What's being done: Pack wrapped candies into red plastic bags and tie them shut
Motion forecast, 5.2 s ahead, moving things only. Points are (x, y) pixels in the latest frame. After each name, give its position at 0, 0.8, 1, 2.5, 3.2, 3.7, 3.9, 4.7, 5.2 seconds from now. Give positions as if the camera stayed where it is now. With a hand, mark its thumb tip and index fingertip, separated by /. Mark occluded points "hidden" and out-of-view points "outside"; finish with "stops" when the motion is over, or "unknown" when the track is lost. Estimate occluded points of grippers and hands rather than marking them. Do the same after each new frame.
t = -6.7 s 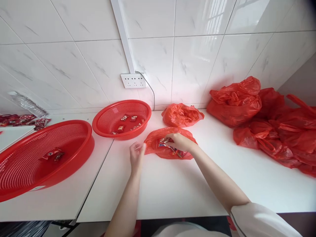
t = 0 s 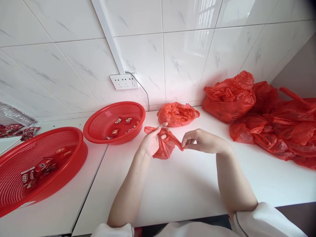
red plastic bag of candies: (164, 145) (169, 149) (172, 149) (172, 157) (180, 145) (176, 146) (177, 146) outside outside
left hand: (162, 127)/(167, 125) (165, 132)/(171, 128) (166, 133)/(173, 131) (166, 132)/(172, 130) (148, 132)/(150, 142) (158, 145)/(156, 143) (156, 145)/(153, 144) (150, 170)/(150, 169) (151, 168)/(151, 169)
right hand: (186, 149)/(184, 150) (170, 144)/(163, 133) (171, 140)/(170, 136) (176, 132)/(176, 130) (192, 130)/(187, 125) (183, 132)/(184, 129) (171, 147)/(170, 134) outside (311, 120)/outside

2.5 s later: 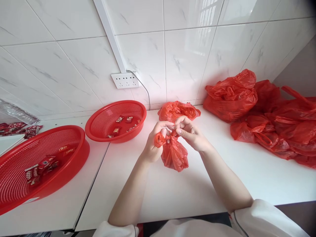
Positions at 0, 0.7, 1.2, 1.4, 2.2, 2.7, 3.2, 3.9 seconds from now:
red plastic bag of candies: (174, 153) (181, 142) (177, 144) (177, 143) outside outside outside outside
bundle of red plastic bags: (178, 111) (178, 111) (178, 111) (178, 111) (178, 111) (178, 111) (178, 113) (167, 131)
left hand: (167, 130)/(174, 127) (149, 129)/(151, 139) (159, 142)/(156, 141) (157, 143)/(154, 142) (151, 167)/(151, 167) (152, 165)/(151, 166) (174, 148)/(175, 149) (173, 142)/(171, 137)
right hand: (177, 130)/(177, 128) (193, 128)/(188, 123) (184, 131)/(185, 128) (172, 146)/(171, 133) outside (313, 119)/outside (198, 116)/(193, 115) (178, 131)/(179, 138)

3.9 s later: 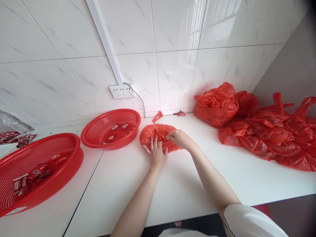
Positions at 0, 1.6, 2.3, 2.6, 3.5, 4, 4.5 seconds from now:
bundle of red plastic bags: (159, 137) (165, 125) (162, 125) stops
thin red plastic bag: hidden (160, 136) (156, 157) (154, 166) (164, 168) (163, 171) (163, 163)
left hand: (166, 148)/(164, 143) (161, 134)/(160, 126) unknown
right hand: (169, 136)/(171, 143) (181, 159)/(179, 158) outside (166, 171)/(162, 175) (189, 159)/(187, 162) (171, 158)/(169, 161) (172, 156)/(171, 152)

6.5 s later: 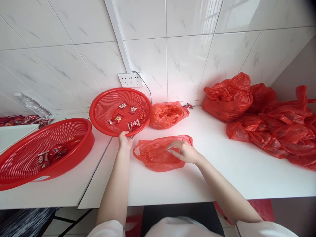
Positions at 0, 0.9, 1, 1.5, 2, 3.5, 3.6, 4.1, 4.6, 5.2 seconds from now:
red plastic colander basket: (120, 113) (126, 94) (125, 92) (164, 104) (153, 102) (150, 98) (150, 100) (157, 100) (148, 100) (161, 101)
thin red plastic bag: (162, 153) (159, 148) stops
bunch of wrapped candies: (126, 116) (142, 116) (144, 117) (156, 125) (156, 127) (154, 127) (153, 127) (156, 126) (160, 138) (162, 150)
left hand: (130, 131)/(129, 130) (135, 135)/(135, 129) (135, 135)/(137, 130) (151, 142)/(151, 138) (148, 140)/(147, 135) (147, 139)/(147, 133) (148, 139)/(146, 133) (151, 140)/(151, 137) (147, 138)/(147, 132) (154, 141)/(154, 137)
right hand: (170, 151)/(165, 152) (175, 116)/(171, 119) (176, 115)/(173, 116) (161, 134)/(162, 122) (167, 136)/(164, 126) (163, 142)/(157, 134) (165, 139)/(159, 138) (160, 140)/(159, 125) (163, 137)/(162, 137) (158, 141)/(153, 136)

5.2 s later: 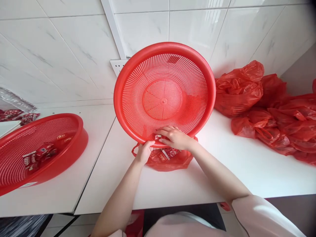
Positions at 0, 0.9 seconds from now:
red plastic colander basket: (164, 94) (137, 90)
left hand: (155, 140)/(156, 136) (143, 135)/(143, 126)
right hand: (160, 140)/(154, 134) (177, 129)/(168, 123)

